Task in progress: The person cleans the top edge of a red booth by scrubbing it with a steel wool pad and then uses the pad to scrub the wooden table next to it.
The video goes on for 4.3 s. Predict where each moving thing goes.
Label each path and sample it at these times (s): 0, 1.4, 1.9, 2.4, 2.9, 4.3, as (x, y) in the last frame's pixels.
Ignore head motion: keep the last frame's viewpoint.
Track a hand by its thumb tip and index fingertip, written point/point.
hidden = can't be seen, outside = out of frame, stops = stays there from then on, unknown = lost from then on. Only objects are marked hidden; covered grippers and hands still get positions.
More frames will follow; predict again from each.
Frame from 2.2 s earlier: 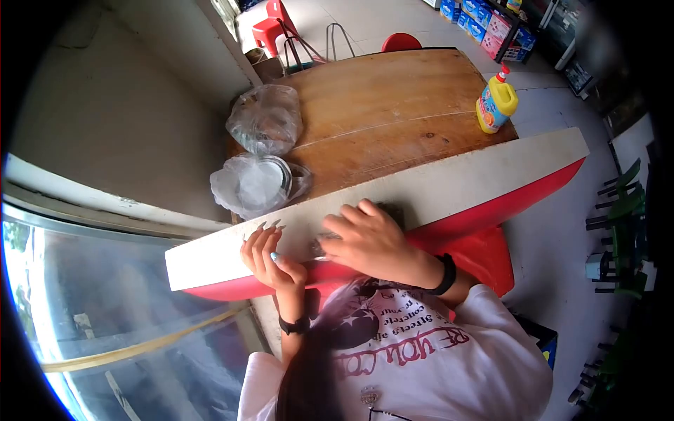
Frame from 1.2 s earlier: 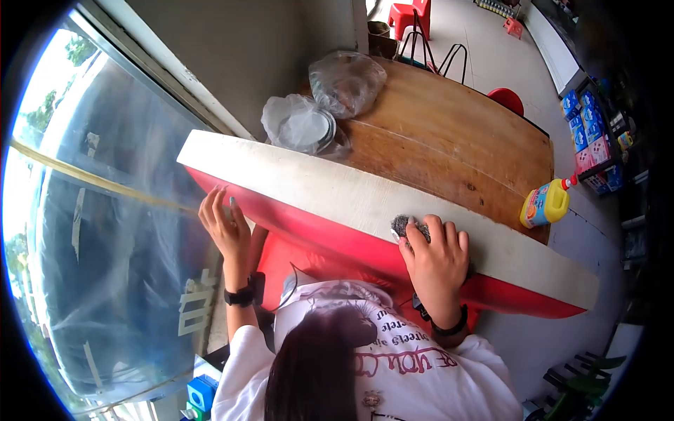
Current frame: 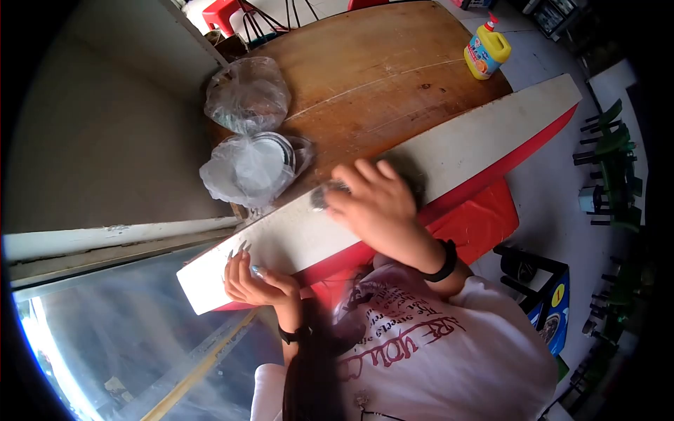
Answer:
steel wool scrubbing pad: (363, 191) (339, 211) (377, 183) (422, 165) (380, 184) (308, 230)
left hand: (261, 267)/(242, 254) (277, 273)/(262, 261) (219, 266)/(204, 253) (218, 261)/(208, 246) (223, 263)/(209, 247) (298, 266)/(279, 240)
right hand: (334, 211)/(339, 202) (319, 219)/(323, 210) (353, 182)/(365, 174) (399, 166)/(411, 162) (359, 191)/(369, 182) (285, 236)/(289, 232)

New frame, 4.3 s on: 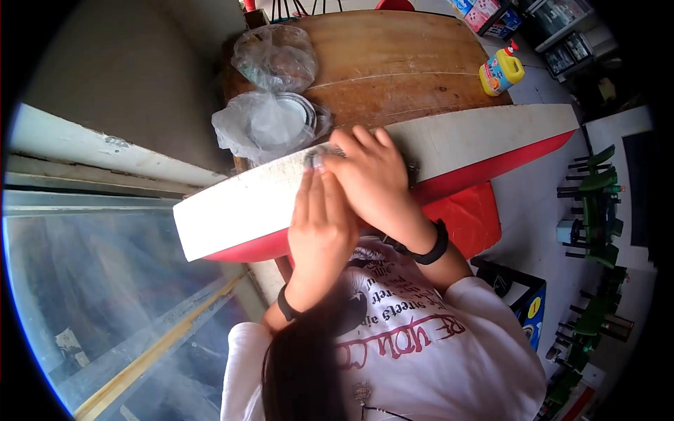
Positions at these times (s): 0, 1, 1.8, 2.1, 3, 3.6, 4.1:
steel wool scrubbing pad: (356, 164) (384, 150) (397, 165) (351, 172) (360, 166) (398, 154) (314, 172)
left hand: (333, 204)/(324, 168) (378, 187)/(370, 157) (391, 206)/(385, 176) (329, 212)/(317, 185) (322, 204)/(321, 171) (381, 184)/(377, 157) (280, 216)/(275, 187)
right hand: (330, 167)/(332, 165) (375, 159)/(376, 156) (390, 175)/(389, 166) (323, 179)/(327, 172) (332, 171)/(338, 167) (385, 160)/(388, 159) (284, 184)/(291, 180)

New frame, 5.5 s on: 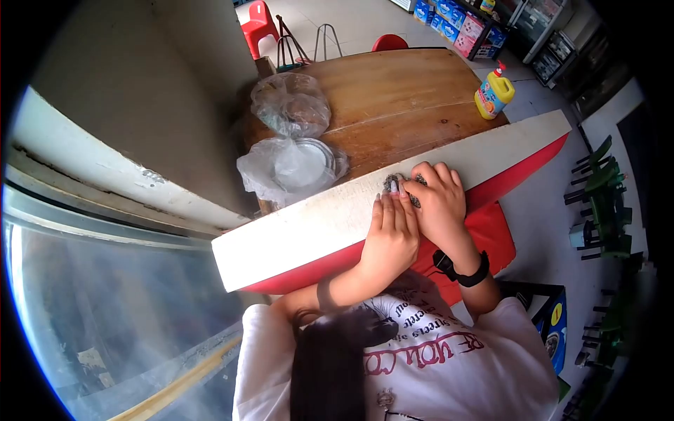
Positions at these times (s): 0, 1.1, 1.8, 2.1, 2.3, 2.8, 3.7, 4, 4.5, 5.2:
steel wool scrubbing pad: (411, 187) (384, 189) (421, 171) (384, 189) (353, 203) (426, 167) (435, 183) (437, 172) (452, 163) (337, 209)
left hand: (407, 224)/(399, 192) (315, 225)/(315, 198) (330, 230)/(324, 235) (329, 229)/(323, 239) (327, 227)/(321, 239) (323, 226)/(318, 242) (324, 231)/(320, 249) (330, 231)/(325, 242) (330, 224)/(329, 222) (324, 269)/(320, 265)
right hand: (403, 193)/(407, 189) (351, 204)/(356, 196) (403, 178)/(411, 174) (350, 203)/(356, 192) (327, 219)/(328, 211) (410, 172)/(416, 165) (419, 192)/(424, 183) (415, 176)/(423, 172) (438, 168)/(443, 162) (306, 225)/(308, 215)

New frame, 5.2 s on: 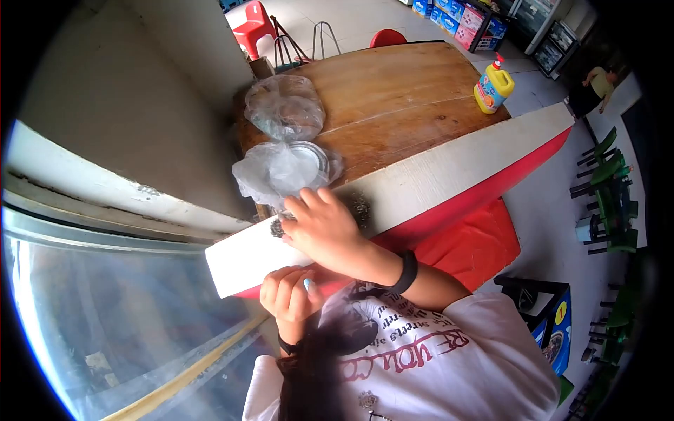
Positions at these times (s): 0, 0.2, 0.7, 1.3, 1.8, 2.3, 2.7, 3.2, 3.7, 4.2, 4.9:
steel wool scrubbing pad: (321, 218) (346, 223) (325, 217) (339, 236) (350, 240) (331, 220) (337, 224) (344, 213) (360, 222) (368, 223) (327, 226)
left hand: (306, 278)/(304, 274) (281, 282)/(275, 264) (289, 253)/(281, 236) (315, 278)/(306, 262) (327, 283)/(321, 264) (307, 261)/(295, 239) (313, 260)/(302, 240) (317, 238)/(306, 226) (339, 255)/(327, 238) (346, 265)/(336, 236) (307, 264)/(293, 245)
right hand: (291, 234)/(293, 224) (315, 244)/(315, 230) (298, 231)/(298, 221) (314, 252)/(314, 243) (327, 251)/(326, 243) (304, 228)/(308, 223) (309, 233)/(313, 229) (318, 222)/(315, 207) (332, 229)/(329, 213) (343, 234)/(342, 222) (297, 241)/(301, 235)

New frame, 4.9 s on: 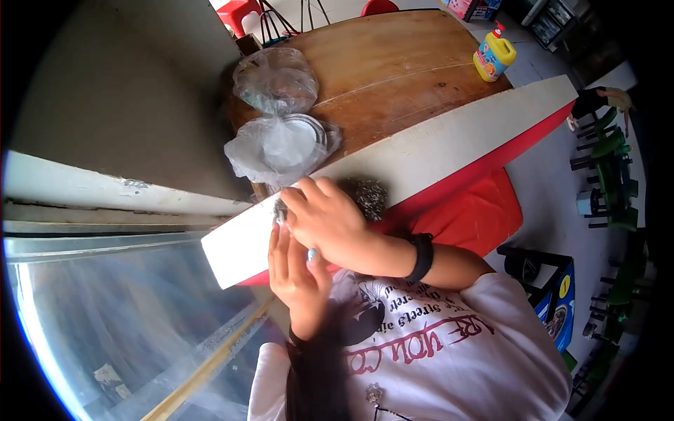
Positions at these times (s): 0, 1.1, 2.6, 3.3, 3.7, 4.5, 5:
steel wool scrubbing pad: (331, 204) (317, 205) (295, 210) (312, 224) (316, 231) (281, 228) (263, 242)
left hand: (312, 248)/(295, 227) (294, 254)/(285, 232) (285, 256)/(265, 238) (296, 268)/(279, 250) (308, 277)/(286, 259) (265, 280)/(256, 258) (253, 295)/(244, 274)
right hand: (299, 222)/(303, 215) (288, 223)/(293, 218) (271, 227)/(277, 225) (286, 242)/(294, 242) (291, 246)/(296, 245) (260, 248)/(264, 246) (247, 267)/(249, 263)

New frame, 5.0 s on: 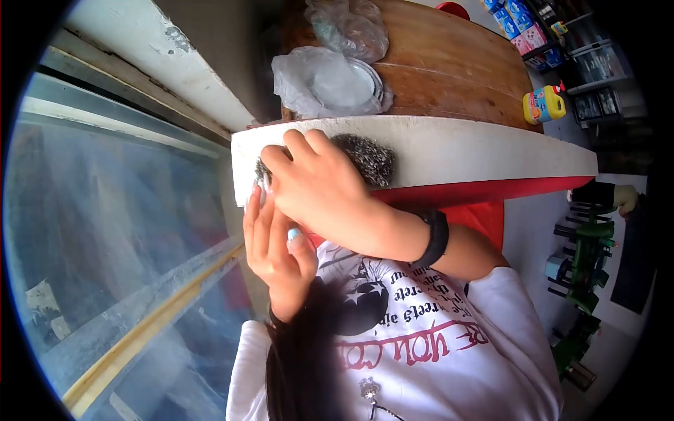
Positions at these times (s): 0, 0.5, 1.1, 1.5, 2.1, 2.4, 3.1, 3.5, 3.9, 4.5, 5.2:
steel wool scrubbing pad: (327, 163) (348, 174) (390, 162) (411, 158) (437, 145) (446, 150) (470, 150) (509, 147) (442, 146) (476, 141) (506, 162)
left hand: (296, 225)/(282, 194) (314, 234)/(299, 198) (383, 220)/(346, 177) (397, 213)/(369, 168) (426, 215)/(397, 152) (437, 216)/(405, 154) (410, 173)/(395, 123) (368, 150)/(350, 103) (359, 153)/(348, 109) (355, 152)/(344, 112) (352, 154)/(345, 118)
right hand: (288, 187)/(292, 184) (314, 190)/(318, 184) (354, 165)/(361, 159) (374, 159)/(383, 155) (407, 144)/(413, 139) (416, 146)/(421, 139) (449, 147)/(456, 136) (499, 147)/(503, 145) (408, 140)/(417, 131) (458, 137)/(462, 126) (495, 167)/(498, 164)

